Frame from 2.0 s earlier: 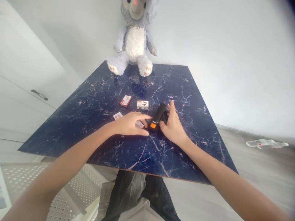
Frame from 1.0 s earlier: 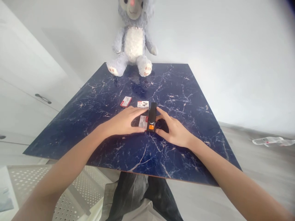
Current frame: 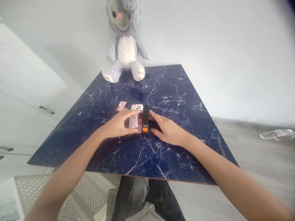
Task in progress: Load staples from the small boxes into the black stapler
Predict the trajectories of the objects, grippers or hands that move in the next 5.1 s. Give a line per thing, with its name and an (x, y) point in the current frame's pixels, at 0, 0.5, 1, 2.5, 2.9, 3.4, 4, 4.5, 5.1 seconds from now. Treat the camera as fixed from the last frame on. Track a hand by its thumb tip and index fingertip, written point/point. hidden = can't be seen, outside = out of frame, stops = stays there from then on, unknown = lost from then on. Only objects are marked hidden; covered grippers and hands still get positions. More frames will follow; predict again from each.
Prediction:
white box with black picture: (137, 107) (137, 107) (137, 107) (137, 107) (137, 107) (137, 107) (136, 114) (137, 113) (138, 112)
red and white staple box: (134, 121) (125, 124) (136, 124) (139, 126) hidden hidden hidden hidden hidden
red and white staple box: (121, 106) (121, 106) (121, 106) (124, 111) (139, 125) (139, 125) (140, 127) (140, 127) (141, 123)
left hand: (136, 129)/(141, 111) (132, 132)/(132, 125) (139, 133)/(140, 113) (126, 116)/(126, 106) (140, 134)/(143, 112) (138, 129)/(140, 108) (138, 115)/(141, 112) (140, 111)/(140, 109) (137, 134)/(137, 107)
right hand: (154, 129)/(149, 110) (153, 129)/(148, 110) (154, 129)/(148, 110) (155, 131)/(149, 112) (156, 130)/(149, 113) (154, 130)/(148, 113) (154, 126)/(148, 113) (154, 126)/(148, 114) (152, 136)/(148, 113)

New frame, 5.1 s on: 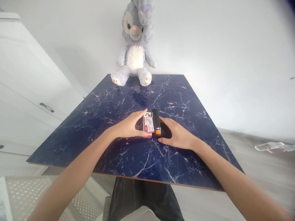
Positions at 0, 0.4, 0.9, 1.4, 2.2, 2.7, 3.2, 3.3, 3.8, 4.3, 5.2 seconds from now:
black stapler with orange button: (156, 123) (156, 123) (156, 122) (156, 121) (155, 121) (157, 118) (167, 112) (174, 108) (190, 101) (194, 101) (197, 107)
white box with black picture: (148, 115) (148, 115) (148, 114) (149, 113) (149, 112) (149, 109) (159, 104) (165, 102) (181, 97) (186, 96) (186, 99)
red and white staple box: (148, 125) (149, 128) (148, 127) (148, 125) (148, 125) (149, 121) (159, 116) (167, 112) (183, 106) (187, 104) (188, 106)
left hand: (146, 136)/(147, 109) (148, 139)/(154, 121) (147, 140)/(149, 114) (149, 136)/(152, 114) (149, 135)/(149, 113) (149, 131)/(146, 109) (159, 125)/(156, 105) (168, 121)/(164, 102) (186, 114)/(179, 98) (189, 113)/(182, 99) (140, 109)/(137, 117)
right hand: (161, 139)/(157, 116) (160, 138)/(156, 117) (160, 137)/(157, 116) (158, 136)/(155, 115) (158, 137)/(155, 115) (159, 132)/(158, 114) (167, 123)/(165, 110) (173, 116)/(172, 107) (190, 103)/(191, 103) (195, 102)/(196, 102) (145, 110)/(151, 118)

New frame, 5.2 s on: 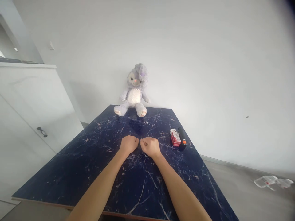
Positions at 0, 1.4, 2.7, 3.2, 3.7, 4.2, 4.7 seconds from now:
black stapler with orange button: (182, 139) (182, 139) (182, 139) (182, 133) (155, 131) (106, 131) (109, 132)
white box with black picture: (173, 131) (173, 131) (173, 131) (173, 131) (147, 132) (105, 127) (106, 127)
red and white staple box: (176, 138) (176, 138) (176, 138) (176, 138) (149, 139) (100, 131) (99, 133)
left hand: (137, 138)/(135, 145) (139, 138)/(132, 145) (141, 142)/(142, 145) (137, 139)/(138, 141) (111, 135)/(113, 136) (100, 132)/(100, 131) (102, 135)/(98, 130)
right hand: (142, 140)/(147, 147) (143, 138)/(149, 144) (145, 139)/(143, 142) (186, 133)/(184, 133) (154, 133)/(154, 132) (111, 128)/(116, 125) (118, 131)/(116, 124)

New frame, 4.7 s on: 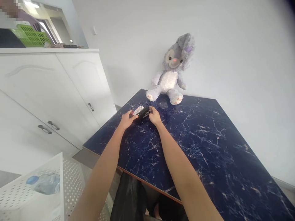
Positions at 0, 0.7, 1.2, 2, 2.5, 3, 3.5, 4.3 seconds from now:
red and white staple box: (135, 112) (129, 108) (131, 108) (133, 107) (149, 117) (153, 121) (154, 118) (155, 120)
left hand: (136, 116)/(133, 111) (129, 111)/(127, 107) (128, 109)/(129, 106) (130, 109)/(131, 107) (144, 117)/(145, 115) (149, 121)/(150, 119) (149, 120)/(150, 117) (152, 125)/(152, 119)
right hand: (151, 114)/(149, 107) (152, 115)/(150, 111) (153, 114)/(152, 108) (161, 114)/(158, 111) (161, 117)/(160, 115) (159, 118)/(160, 117) (159, 118)/(158, 115) (161, 117)/(161, 116)

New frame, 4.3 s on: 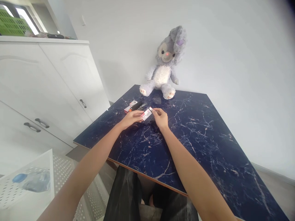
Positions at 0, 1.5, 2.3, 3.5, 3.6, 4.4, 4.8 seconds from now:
red and white staple box: (147, 114) (145, 114) (122, 109) hidden hidden hidden hidden
left hand: (144, 118)/(144, 112) (143, 118)/(144, 112) (123, 110)/(122, 107) (117, 111)/(116, 103) (129, 112)/(126, 102) (119, 105)/(117, 103) (120, 105)/(118, 102)
right hand: (153, 110)/(153, 110) (148, 113)/(146, 109) (145, 118)/(146, 107) (146, 114)/(149, 107) (145, 109)/(148, 102) unknown

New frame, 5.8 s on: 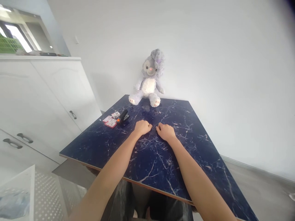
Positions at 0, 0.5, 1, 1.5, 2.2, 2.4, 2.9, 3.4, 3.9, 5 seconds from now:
black stapler with orange button: (123, 117) (123, 117) (123, 117) (123, 117) (123, 117) (123, 117) (123, 117) (123, 117) (123, 117) (153, 133)
white box with black picture: (116, 115) (116, 115) (116, 115) (116, 115) (116, 115) (116, 115) (116, 115) (116, 115) (116, 115) (145, 127)
red and white staple box: (112, 123) (112, 123) (112, 123) (112, 123) (112, 123) (112, 123) (112, 123) (112, 123) (115, 123) (136, 134)
left hand: (150, 124)/(148, 128) (150, 124)/(148, 129) (149, 124)/(148, 130) (150, 124)/(148, 129) (150, 124)/(148, 130) (150, 125)/(148, 131) (150, 125)/(149, 131) (140, 118)/(139, 125) (117, 113)/(117, 110) (139, 125)/(142, 123)
right hand: (158, 127)/(159, 128) (157, 122)/(158, 125) (155, 126)/(156, 130) (154, 127)/(156, 130) (154, 127)/(156, 130) (154, 128)/(156, 131) (154, 127)/(156, 131) (154, 127)/(156, 131) (154, 127)/(156, 131) (153, 138)/(156, 132)

